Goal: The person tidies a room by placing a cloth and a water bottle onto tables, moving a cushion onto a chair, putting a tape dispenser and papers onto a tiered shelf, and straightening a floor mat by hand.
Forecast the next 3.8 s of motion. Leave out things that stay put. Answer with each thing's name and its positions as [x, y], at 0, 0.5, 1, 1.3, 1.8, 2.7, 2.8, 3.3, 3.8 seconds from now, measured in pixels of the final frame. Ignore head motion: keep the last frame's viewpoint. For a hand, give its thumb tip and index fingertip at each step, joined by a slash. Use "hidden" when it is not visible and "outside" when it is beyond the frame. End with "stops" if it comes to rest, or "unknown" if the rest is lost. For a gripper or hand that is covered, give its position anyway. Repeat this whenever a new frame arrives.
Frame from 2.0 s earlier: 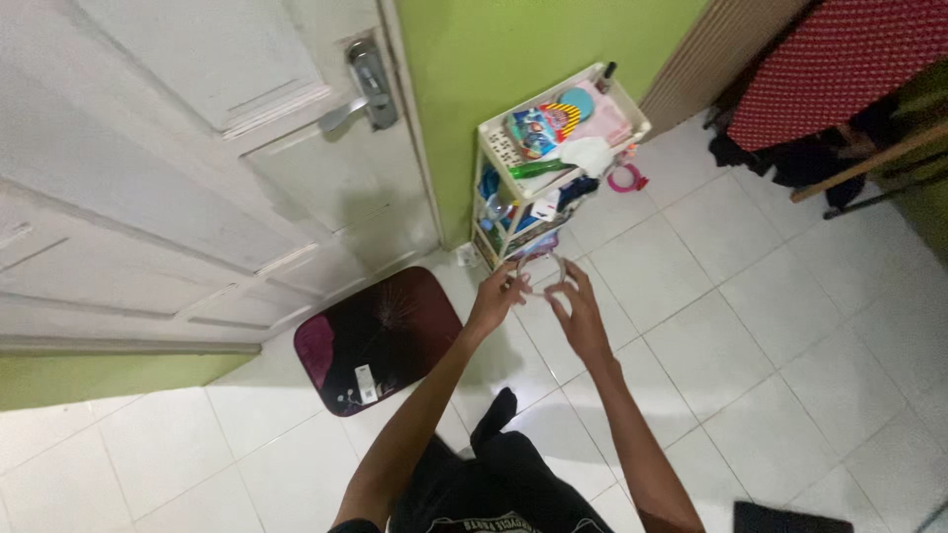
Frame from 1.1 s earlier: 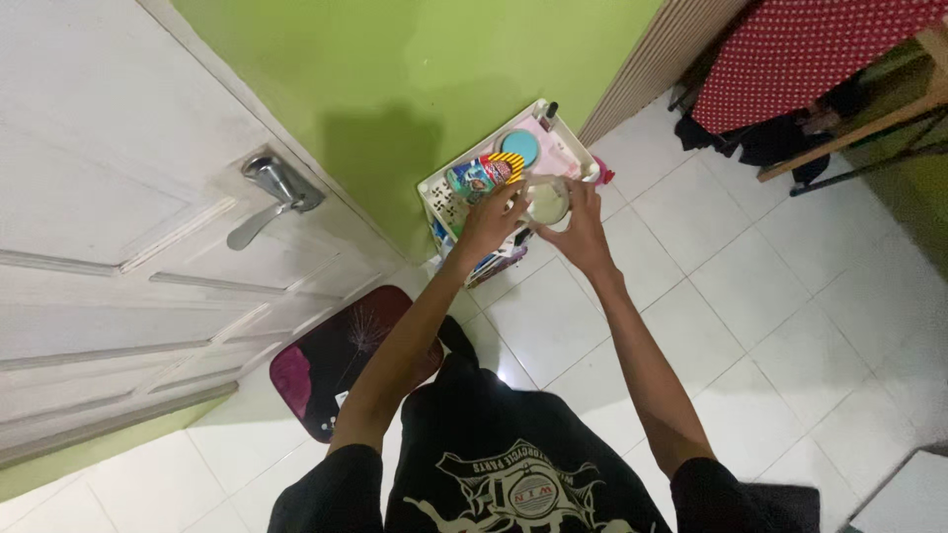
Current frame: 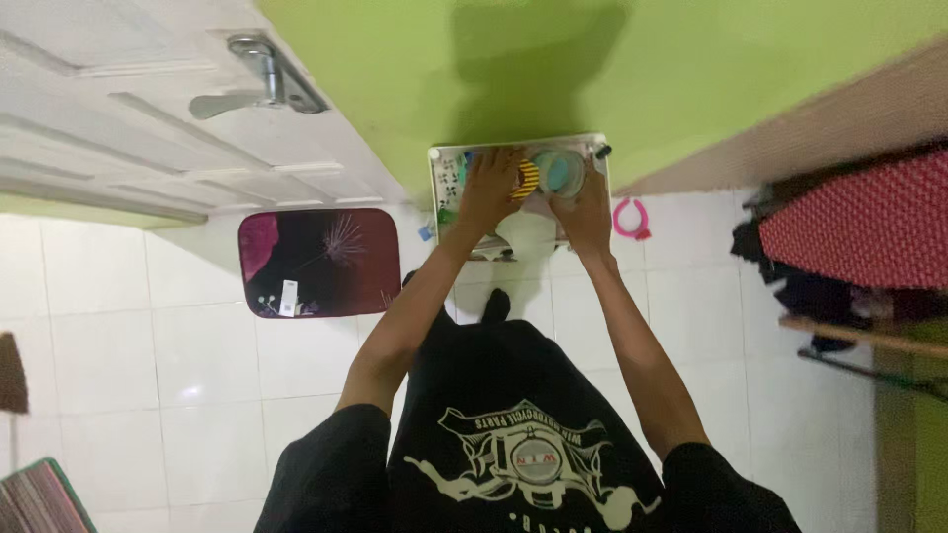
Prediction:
colorful plastic packet: [511, 176] [462, 169] [445, 179] stops
small green bottle: [477, 225] [477, 225] [477, 225] [477, 225] [469, 224] [465, 217] [459, 216] [444, 219] [446, 219]
left hand: [519, 198]/[519, 149] [481, 190]/[460, 133] [458, 197]/[436, 142] [460, 200]/[440, 145] [453, 203]/[423, 155] [446, 227]/[403, 183] [446, 230]/[411, 183] [451, 234]/[427, 210] [443, 236]/[426, 215]
right hand: [547, 197]/[584, 153] [545, 198]/[577, 157] [512, 200]/[513, 180] [472, 216]/[468, 178] [460, 216]/[459, 165] [473, 225]/[473, 209] [466, 225]/[464, 207] [455, 230]/[446, 206] [495, 230]/[514, 208]

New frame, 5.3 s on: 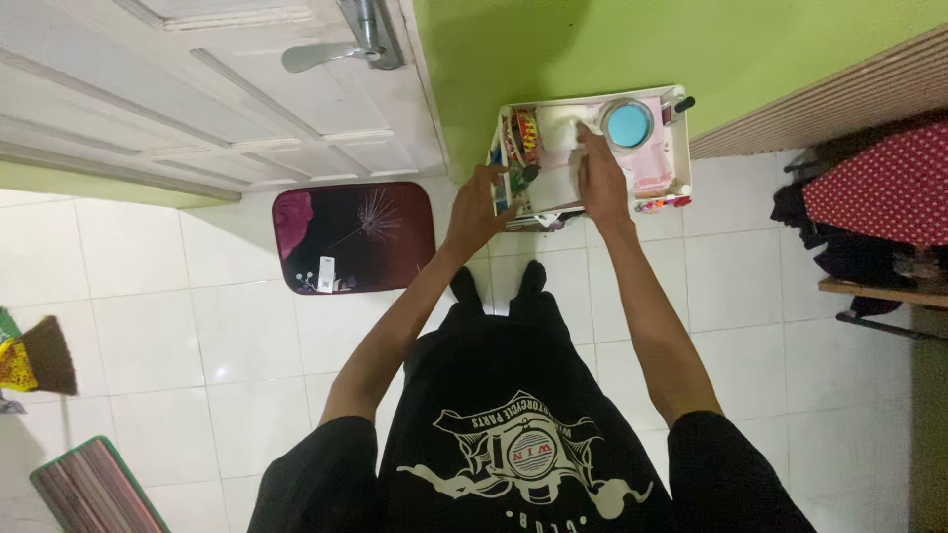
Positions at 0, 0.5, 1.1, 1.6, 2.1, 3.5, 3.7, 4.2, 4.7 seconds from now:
white folded cloth: [561, 132] [569, 135] [576, 132] [632, 171] [676, 219] outside outside outside outside
left hand: [515, 206]/[501, 176] [551, 237]/[564, 218] [552, 233]/[549, 207] [607, 199]/[589, 175] [682, 227]/[686, 217] outside outside outside outside
right hand: [586, 159]/[580, 128] [612, 185]/[622, 164] [601, 156]/[600, 138] [647, 188]/[640, 180] [694, 233]/[715, 225] outside outside outside outside

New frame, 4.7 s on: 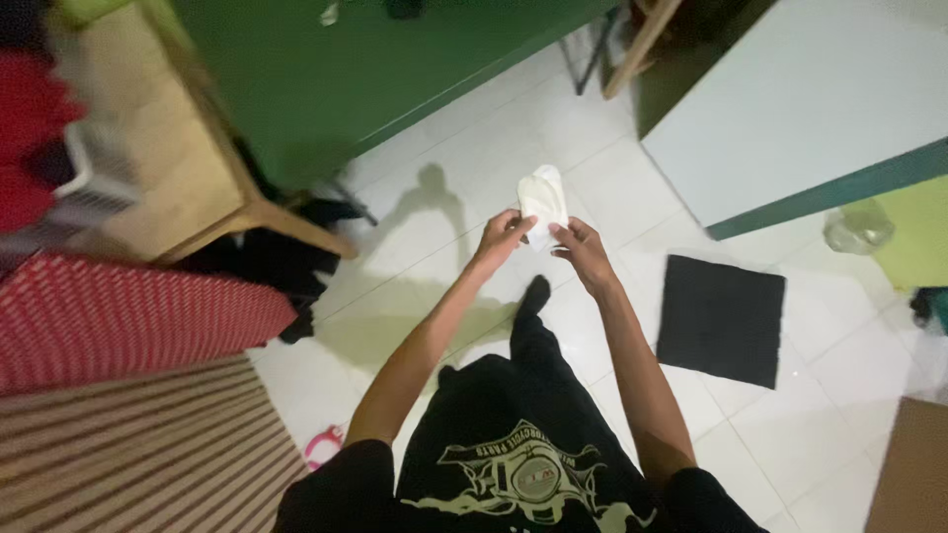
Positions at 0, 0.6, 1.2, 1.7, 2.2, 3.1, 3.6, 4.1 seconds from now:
white folded cloth: [542, 203] [661, 104] [698, 22] outside outside outside stops
left hand: [534, 220]/[531, 224] [666, 101]/[656, 112] [704, 10]/[689, 20] outside outside outside outside [821, 115]/[810, 132]
right hand: [553, 226]/[549, 228] [694, 110]/[684, 116] [728, 4]/[719, 13] outside outside outside [849, 39]/[827, 49] [854, 175]/[838, 181]

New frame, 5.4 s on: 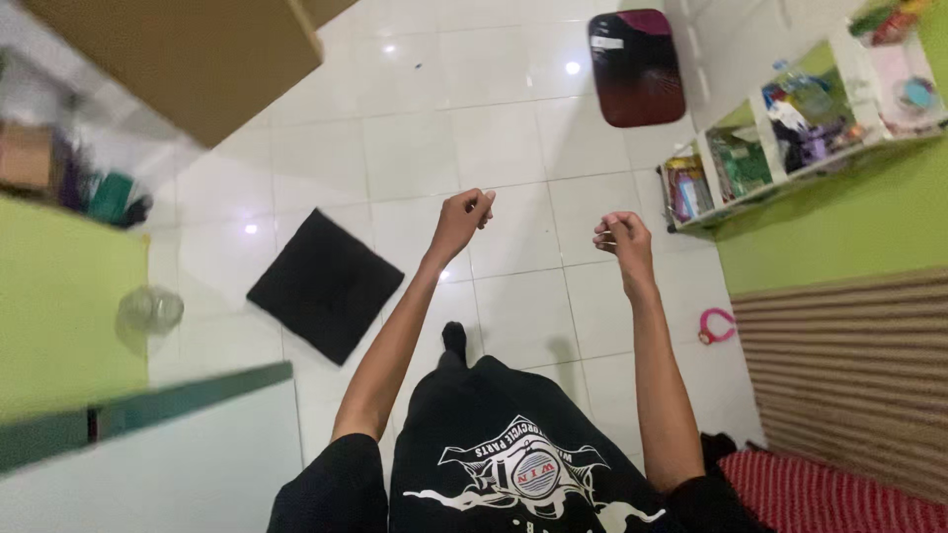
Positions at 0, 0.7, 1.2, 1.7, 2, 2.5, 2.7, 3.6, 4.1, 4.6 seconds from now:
rounded white face mask: hidden hidden hidden [865, 86] [865, 86] [865, 86] [865, 86] [877, 81] [893, 93] [792, 113]
left hand: [491, 194]/[483, 219] [568, 161]/[565, 177] [653, 114]/[651, 122] [723, 103]/[719, 108] [749, 77]/[750, 83] [799, 24]/[797, 32] [794, 13]/[796, 19] [827, 23]/[825, 31] [840, 35]/[831, 41] [808, 48]/[801, 55]
right hand: [612, 217]/[606, 220] [682, 240]/[665, 246] [745, 200]/[732, 202] [796, 191]/[786, 194] [815, 168]/[804, 174] [862, 102]/[854, 110] [858, 103]/[846, 111] [879, 76]/[860, 98] [903, 85]/[894, 95] [807, 119]/[798, 120]

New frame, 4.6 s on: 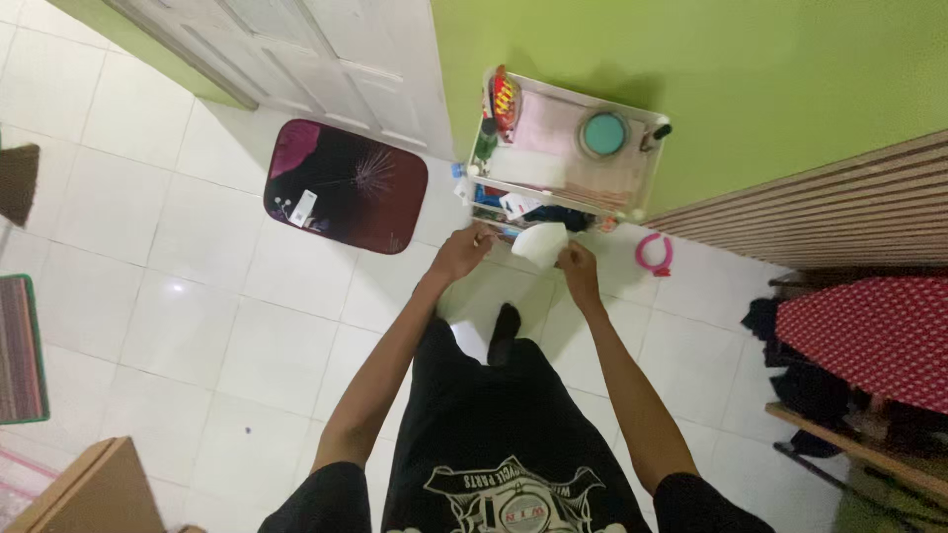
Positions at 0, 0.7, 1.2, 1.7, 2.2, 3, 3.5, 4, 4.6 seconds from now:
flat white rectangular paper pack: [527, 167] [527, 167] [526, 169] [562, 181] [587, 186] [598, 182] [592, 189] [596, 182] [588, 181]
left hand: [491, 239]/[490, 239] [454, 204]/[463, 194] [495, 187]/[488, 183] [531, 181]/[510, 179] [558, 177]/[551, 172] [563, 181]/[566, 166] [584, 168]/[584, 143] [583, 177]/[573, 138] [562, 180]/[572, 158]
right hand: [561, 249]/[556, 255] [549, 237]/[547, 238] [565, 179]/[558, 165] [588, 191]/[600, 182] [617, 196]/[628, 183] [621, 192]/[632, 184] [614, 162]/[623, 157] [624, 170]/[639, 157] [608, 176]/[637, 155]

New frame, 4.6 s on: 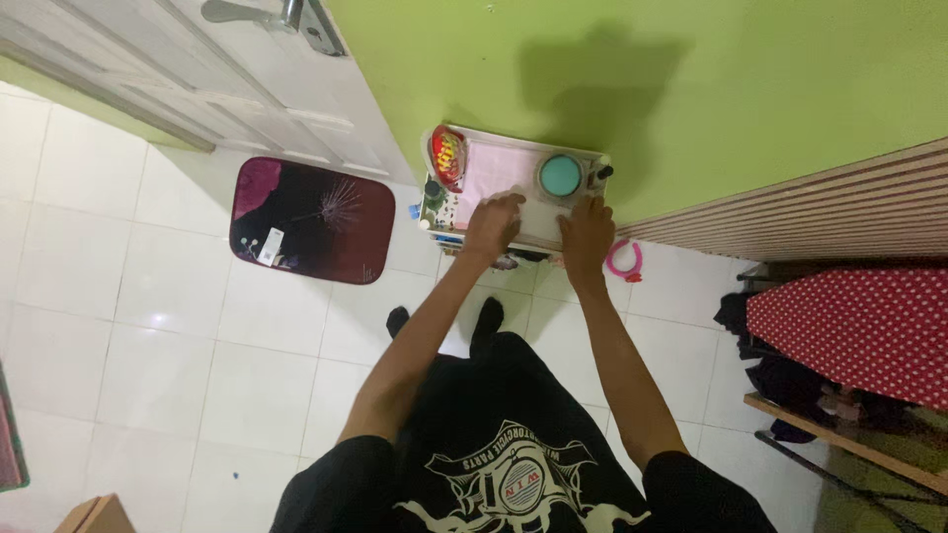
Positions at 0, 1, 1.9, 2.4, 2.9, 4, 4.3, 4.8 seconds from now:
clear water bottle with blue cap: [416, 212] [416, 212] [416, 212] [419, 205] [344, 179] [472, 395] [531, 457] outside
left hand: [514, 224]/[522, 203] [361, 269]/[363, 260] [404, 228]/[396, 212] [414, 215]/[413, 201] [360, 193]/[368, 176] [435, 373]/[477, 357] [510, 435]/[544, 429] outside/[646, 529]
right hand: [558, 218]/[583, 198] [476, 251]/[487, 234] [482, 240]/[486, 230] [465, 247]/[461, 226] [403, 272]/[402, 249] [462, 376]/[487, 382] [525, 435]/[553, 444] [611, 526]/[633, 532]

